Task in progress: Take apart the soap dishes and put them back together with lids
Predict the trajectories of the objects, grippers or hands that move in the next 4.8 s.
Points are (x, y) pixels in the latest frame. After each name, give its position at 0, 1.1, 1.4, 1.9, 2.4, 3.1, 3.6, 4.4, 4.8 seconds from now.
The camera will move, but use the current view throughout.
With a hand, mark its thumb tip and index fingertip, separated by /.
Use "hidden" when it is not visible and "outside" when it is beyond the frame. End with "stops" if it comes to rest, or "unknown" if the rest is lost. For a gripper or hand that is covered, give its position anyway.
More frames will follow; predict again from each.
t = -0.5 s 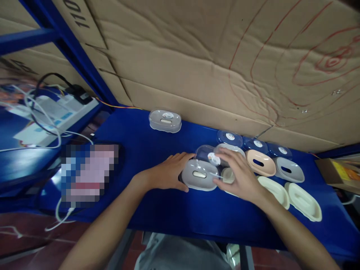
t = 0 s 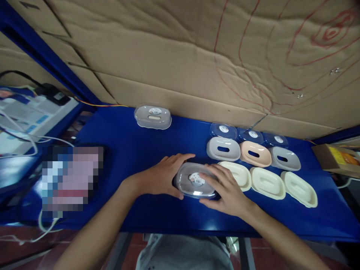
gray soap dish with cream base: (196, 182) (186, 162) (180, 133) (187, 124) stops
clear lid with sticker: (197, 178) (185, 158) (180, 130) (187, 121) stops
cream soap dish base: (236, 175) (236, 175) (236, 175) (236, 175) (230, 176) (198, 198) (208, 185) (207, 182) hidden
gray slotted soap tray: (223, 149) (223, 149) (223, 149) (223, 149) (223, 149) (223, 149) (222, 152) (221, 160) (208, 170)
left hand: (185, 198)/(196, 157) (175, 172)/(187, 146) (175, 143)/(189, 134) (181, 130)/(195, 126) (213, 186)/(223, 173) (210, 223)/(217, 198) (191, 191)/(204, 167) (193, 186)/(197, 163) (196, 189)/(197, 157)
right hand: (201, 198)/(200, 175) (198, 196)/(195, 175) (201, 199)/(194, 184) (209, 189)/(204, 174) (238, 163)/(231, 157) (225, 164)/(225, 149) (224, 166)/(223, 151) (222, 176)/(229, 151) (212, 185)/(213, 162)

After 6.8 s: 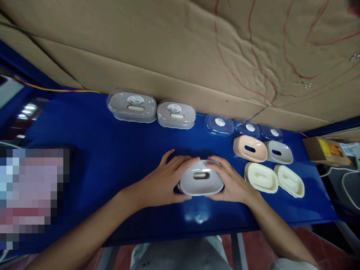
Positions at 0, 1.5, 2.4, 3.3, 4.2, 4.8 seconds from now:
gray slotted soap tray: (201, 177) (199, 171) (184, 162) (191, 167) (194, 168) (210, 139)
clear lid with sticker: (219, 124) (219, 124) (213, 144) (193, 163) (194, 164) (210, 136)
left hand: (188, 194)/(200, 161) (189, 190)/(195, 157) (171, 175)/(181, 146) (181, 179)/(185, 139) (184, 179)/(189, 146) (182, 168)/(190, 145)
right hand: (206, 193)/(204, 165) (214, 165)/(214, 142) (213, 156)/(217, 135) (196, 182)/(195, 160) (196, 187)/(195, 161) (210, 161)/(208, 158)

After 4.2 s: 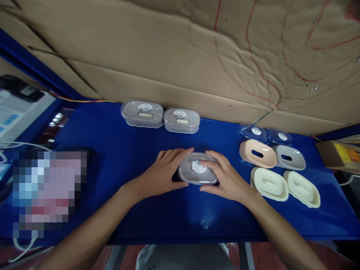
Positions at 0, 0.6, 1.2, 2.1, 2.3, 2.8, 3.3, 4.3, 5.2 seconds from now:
gray slotted soap tray: (198, 171) (214, 143) (216, 127) stops
clear lid with sticker: (199, 167) (214, 140) (217, 123) stops
cream soap dish base: (269, 184) (269, 184) (269, 184) (262, 184) (226, 185) (200, 186) (202, 184) hidden hidden
peach slotted soap tray: (258, 154) (258, 154) (258, 154) (258, 154) (258, 154) (245, 155) (228, 161) (204, 175) (204, 174)
clear lid with sticker: (253, 133) (253, 133) (253, 133) (253, 133) (253, 133) (253, 133) (253, 133) (253, 133) (243, 150)
left hand: (188, 182)/(193, 149) (187, 171)/(195, 149) (187, 172)/(195, 154) (188, 175)/(196, 162) (191, 188)/(202, 164) (188, 197)/(199, 175) (190, 193)/(199, 158) (198, 190)/(203, 159) (192, 188)/(201, 161)
right hand: (200, 191)/(199, 164) (214, 164)/(212, 162) (206, 160)/(204, 142) (247, 176)/(242, 173) (240, 176)/(230, 172) (248, 159)/(247, 145) (229, 178)/(232, 149) (203, 193)/(202, 164) (234, 160)/(242, 138)

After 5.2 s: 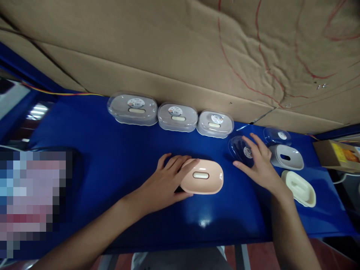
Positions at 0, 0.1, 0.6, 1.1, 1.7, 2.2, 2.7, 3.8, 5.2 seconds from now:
peach slotted soap tray: (201, 176) (201, 177) (201, 180) (202, 183) (199, 181) (203, 179) (203, 180) (206, 181) (201, 160)
clear lid with sticker: (242, 151) (241, 152) (210, 183) (204, 182) (202, 179) (205, 178) (205, 179) (208, 179) (202, 158)
cream soap dish base: (299, 188) (299, 188) (299, 188) (299, 188) (299, 188) (299, 188) (277, 181) (240, 157) (238, 174)
gray slotted soap tray: (287, 157) (287, 157) (287, 157) (287, 157) (287, 157) (287, 157) (275, 153) (267, 145) (266, 146)
left hand: (189, 190)/(198, 163) (189, 190)/(198, 162) (189, 197)/(194, 151) (189, 197)/(198, 155) (193, 203)/(202, 162) (191, 197)/(200, 163) (191, 197)/(201, 162) (194, 201)/(197, 155) (189, 173)/(188, 153)
right hand: (233, 161)/(242, 137) (232, 163)/(241, 140) (211, 199)/(203, 176) (207, 198)/(197, 177) (200, 202)/(194, 175) (303, 171)/(300, 166) (275, 171)/(271, 165) (239, 175)/(244, 151) (254, 157)/(260, 140)

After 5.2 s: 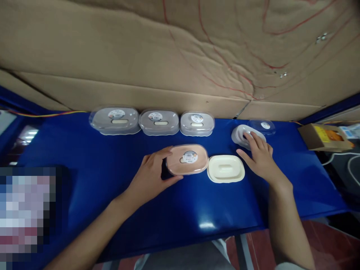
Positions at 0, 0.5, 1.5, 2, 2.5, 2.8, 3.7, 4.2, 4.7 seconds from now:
peach slotted soap tray: (187, 160) (227, 150) (229, 124) stops
clear lid with sticker: (188, 157) (229, 147) (230, 121) stops
cream soap dish base: (226, 169) (226, 169) (203, 172) (200, 177) hidden hidden hidden hidden hidden
gray slotted soap tray: (247, 137) (265, 146) (243, 152) (219, 155) (197, 175) (197, 179) stops
clear lid with sticker: (262, 127) (262, 127) (262, 127) (262, 127) (262, 127) (262, 127) (254, 143) (252, 164) (229, 151)
left hand: (177, 174)/(173, 155) (221, 160)/(218, 146) (193, 186)/(199, 182) (182, 187)/(189, 162) (187, 192)/(188, 154) (190, 196)/(192, 161) (188, 193)/(192, 163) stops
right hand: (239, 149)/(243, 133) (257, 150)/(260, 151) (237, 163)/(238, 154) (222, 172)/(220, 158) (206, 191)/(198, 176) (205, 195)/(196, 178) (258, 134)/(259, 128) (250, 166)/(246, 149) (239, 151)/(238, 138)

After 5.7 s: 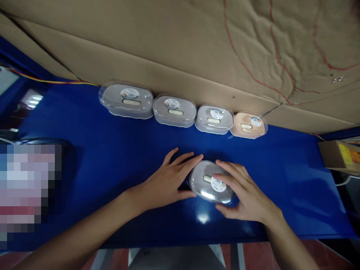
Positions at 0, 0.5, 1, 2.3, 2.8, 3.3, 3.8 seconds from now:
gray slotted soap tray: (209, 182) (210, 183) (246, 171) (280, 151) (280, 137) stops
clear lid with sticker: (213, 182) (213, 182) (250, 170) (284, 149) (282, 134) stops
left hand: (197, 195)/(205, 156) (197, 194)/(205, 160) (196, 187)/(205, 160) (195, 185)/(205, 166) (195, 186)/(203, 169) (195, 187)/(203, 170) (139, 124)/(137, 99)
right hand: (218, 201)/(213, 177) (219, 204)/(212, 177) (256, 188)/(254, 165) (286, 152)/(302, 150) (287, 148)/(304, 144) (263, 149)/(260, 144) (238, 160)/(234, 154)

